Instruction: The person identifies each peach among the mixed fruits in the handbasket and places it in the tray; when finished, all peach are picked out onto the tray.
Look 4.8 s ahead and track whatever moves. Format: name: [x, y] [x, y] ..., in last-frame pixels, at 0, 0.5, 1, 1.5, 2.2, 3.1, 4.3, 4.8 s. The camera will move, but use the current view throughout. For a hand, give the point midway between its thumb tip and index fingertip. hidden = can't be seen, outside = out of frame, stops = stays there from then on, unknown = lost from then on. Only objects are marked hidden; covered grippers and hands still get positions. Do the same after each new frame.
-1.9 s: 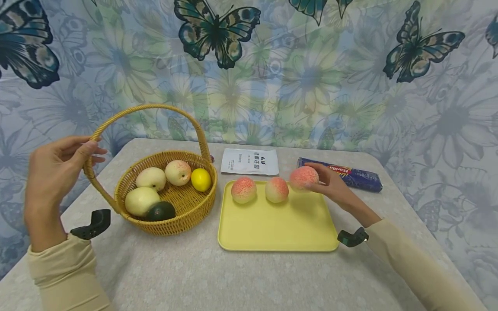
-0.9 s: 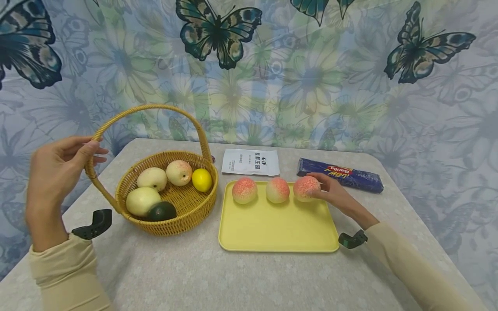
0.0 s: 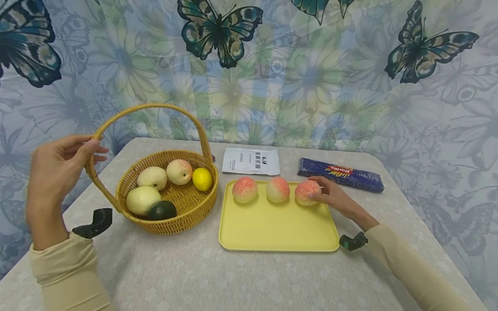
right hand: [302, 187] [302, 187] [302, 184] [296, 174] [265, 163] [211, 164] [177, 162] [166, 160]

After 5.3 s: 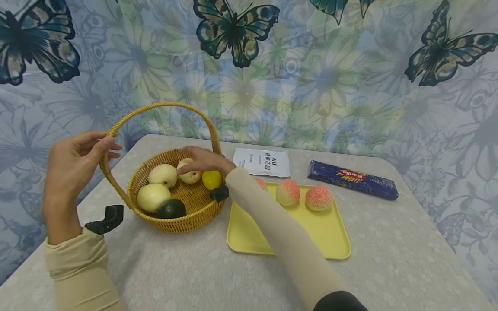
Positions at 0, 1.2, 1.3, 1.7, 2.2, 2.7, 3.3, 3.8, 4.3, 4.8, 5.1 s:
pink and cream peach: [189, 171] [187, 179] [188, 180] [186, 183] [185, 182] [186, 177] [188, 178] [193, 181] [198, 182] [204, 186] [209, 185]
right hand: [173, 160] [180, 171] [180, 173] [178, 182] [176, 179] [176, 172] [178, 173] [184, 175] [191, 176] [197, 179] [202, 179]

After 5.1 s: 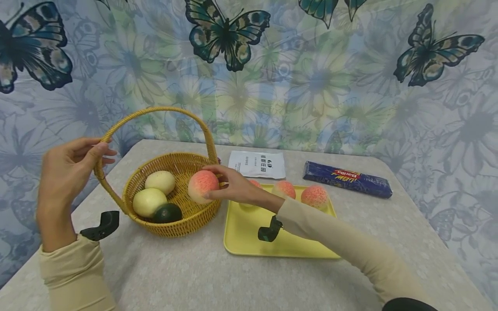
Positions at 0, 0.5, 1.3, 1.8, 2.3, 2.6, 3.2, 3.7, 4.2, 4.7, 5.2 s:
pink and cream peach: [204, 187] [213, 195] [241, 207] [250, 219] [252, 225] [251, 225] [252, 227] stops
right hand: [197, 182] [208, 190] [235, 202] [244, 214] [244, 220] [246, 221] [245, 224] [245, 224] [245, 215] [228, 194] [203, 179]

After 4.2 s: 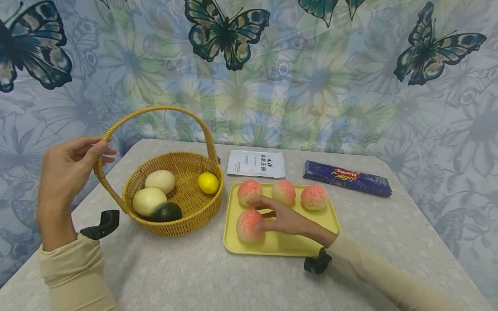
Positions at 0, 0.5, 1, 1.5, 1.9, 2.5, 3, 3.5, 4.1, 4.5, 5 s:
pink and cream peach: [160, 182] [160, 182] [160, 182] [160, 182] [160, 182] [160, 182] [160, 182] [160, 182] [166, 183] [173, 187] [176, 188]
right hand: [244, 213] [227, 192] [202, 178] [186, 170] [173, 166] [162, 159] [156, 159] [154, 176] [162, 178] [166, 174] [169, 181]

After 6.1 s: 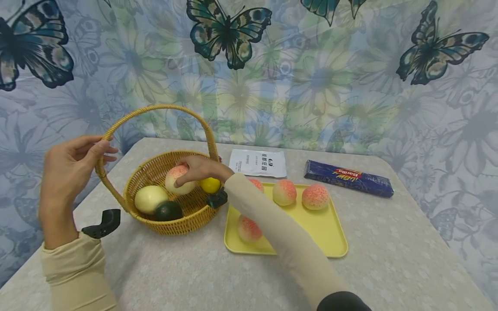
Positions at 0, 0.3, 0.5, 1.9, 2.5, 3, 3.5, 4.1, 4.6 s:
pink and cream peach: [180, 180] [182, 177] [183, 175] [198, 180] [212, 181] [231, 185] [246, 188] [259, 194] [269, 200]
right hand: [170, 175] [171, 173] [173, 169] [190, 177] [206, 178] [225, 183] [240, 186] [253, 191] [263, 197]

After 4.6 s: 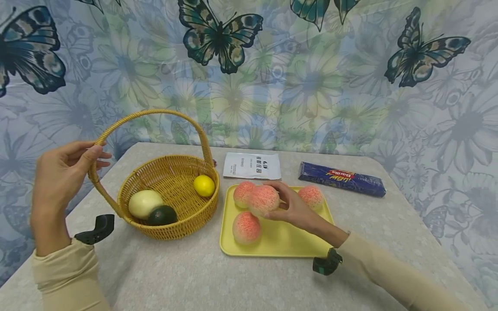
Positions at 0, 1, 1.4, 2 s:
pink and cream peach: [263, 201] [279, 219] [280, 224] [280, 225]
right hand: [257, 198] [272, 218] [274, 224] [273, 225]

